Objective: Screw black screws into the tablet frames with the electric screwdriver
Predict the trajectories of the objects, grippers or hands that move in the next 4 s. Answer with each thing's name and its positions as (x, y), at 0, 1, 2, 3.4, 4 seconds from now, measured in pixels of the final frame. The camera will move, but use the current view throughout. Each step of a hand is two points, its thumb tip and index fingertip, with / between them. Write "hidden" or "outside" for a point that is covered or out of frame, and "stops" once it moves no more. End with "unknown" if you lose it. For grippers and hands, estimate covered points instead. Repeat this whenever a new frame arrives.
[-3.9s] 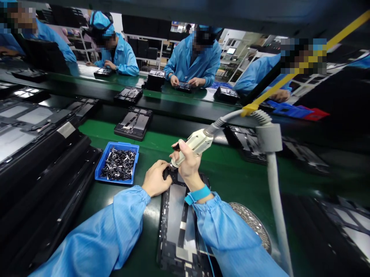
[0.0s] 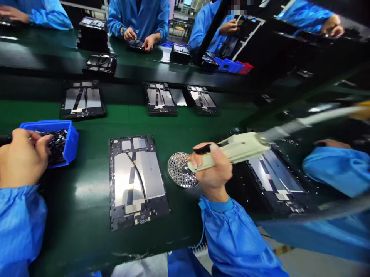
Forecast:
cream electric screwdriver: (234, 150) (156, 234) (217, 142) (120, 104) (114, 107)
small black wired component: hidden (135, 156) (110, 131) (118, 141) (116, 140)
left hand: (48, 139)/(36, 140) (131, 157)/(137, 153) (111, 131)/(109, 132) (116, 140)/(118, 142) (115, 140)/(118, 143)
right hand: (213, 144)/(199, 149) (135, 240)/(126, 225) (197, 134)/(191, 141) (98, 102)/(103, 113) (91, 106)/(100, 119)

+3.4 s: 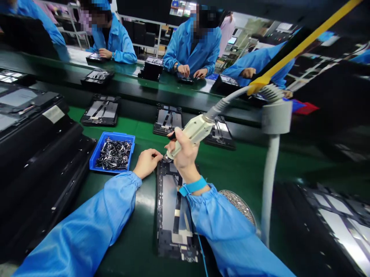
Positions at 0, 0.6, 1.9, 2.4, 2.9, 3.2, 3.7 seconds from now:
cream electric screwdriver: (193, 133) (183, 133) hidden hidden outside (347, 225) (310, 211)
black tablet frame with silver plate: (176, 212) (176, 212) hidden (202, 121) stops
black tablet frame with silver plate: (169, 121) (169, 121) (169, 121) (158, 112) (138, 96) (169, 185) (184, 201)
right hand: (175, 128)/(171, 136) (166, 129)/(164, 139) unknown

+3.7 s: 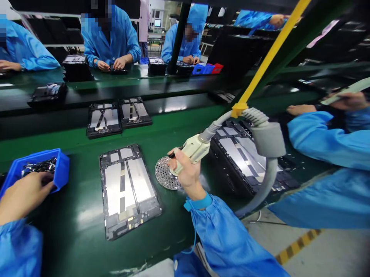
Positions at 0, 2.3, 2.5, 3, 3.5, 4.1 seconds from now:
cream electric screwdriver: (194, 151) (204, 191) (206, 158) (196, 155) stops
small black wired component: hidden (135, 184) (134, 182) (123, 178) (115, 172) (103, 165)
right hand: (173, 148)/(175, 161) (168, 195)/(150, 188) (188, 156)/(177, 160) (175, 154)/(171, 159) (173, 155)/(172, 160) (174, 154)/(174, 158)

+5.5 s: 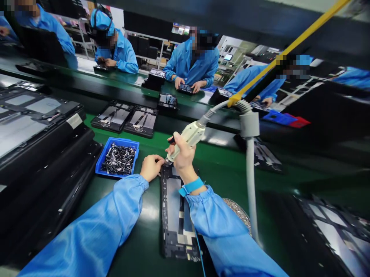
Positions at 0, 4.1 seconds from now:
cream electric screwdriver: (188, 138) (304, 223)
right hand: (174, 133)/(170, 140) (278, 207)/(260, 205)

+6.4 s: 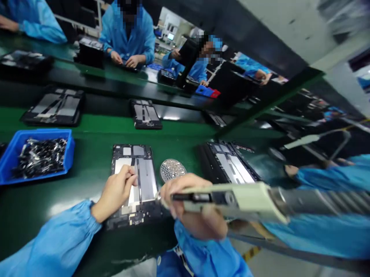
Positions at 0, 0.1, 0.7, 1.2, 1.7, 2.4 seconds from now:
cream electric screwdriver: (228, 200) (228, 166) (201, 154) (197, 154) (209, 147) (137, 124)
small black wired component: (135, 173) (136, 170) (121, 148) (111, 146) (113, 147) (115, 154)
left hand: (136, 175)/(134, 177) (135, 172)/(135, 170) (123, 144)/(119, 145) (110, 144)/(108, 142) (110, 146)/(109, 148) (114, 155)/(115, 155)
right hand: (199, 203)/(167, 190) (212, 167)/(188, 165) (185, 148)/(180, 152) (181, 148)/(177, 154) (193, 145)/(181, 148) (116, 123)/(116, 132)

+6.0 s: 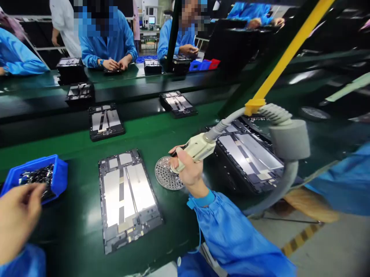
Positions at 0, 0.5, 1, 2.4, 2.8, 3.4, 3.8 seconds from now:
cream electric screwdriver: (197, 148) (193, 150) (190, 150) (141, 238) (240, 231) (196, 148) (193, 146)
small black wired component: hidden hidden hidden (145, 190) (143, 190) (107, 165) (102, 163)
right hand: (175, 147)/(176, 152) (173, 148)/(174, 153) (173, 148)/(171, 153) (126, 262)/(114, 247) (187, 206)/(168, 200) (177, 146)/(173, 151) (175, 145)/(173, 150)

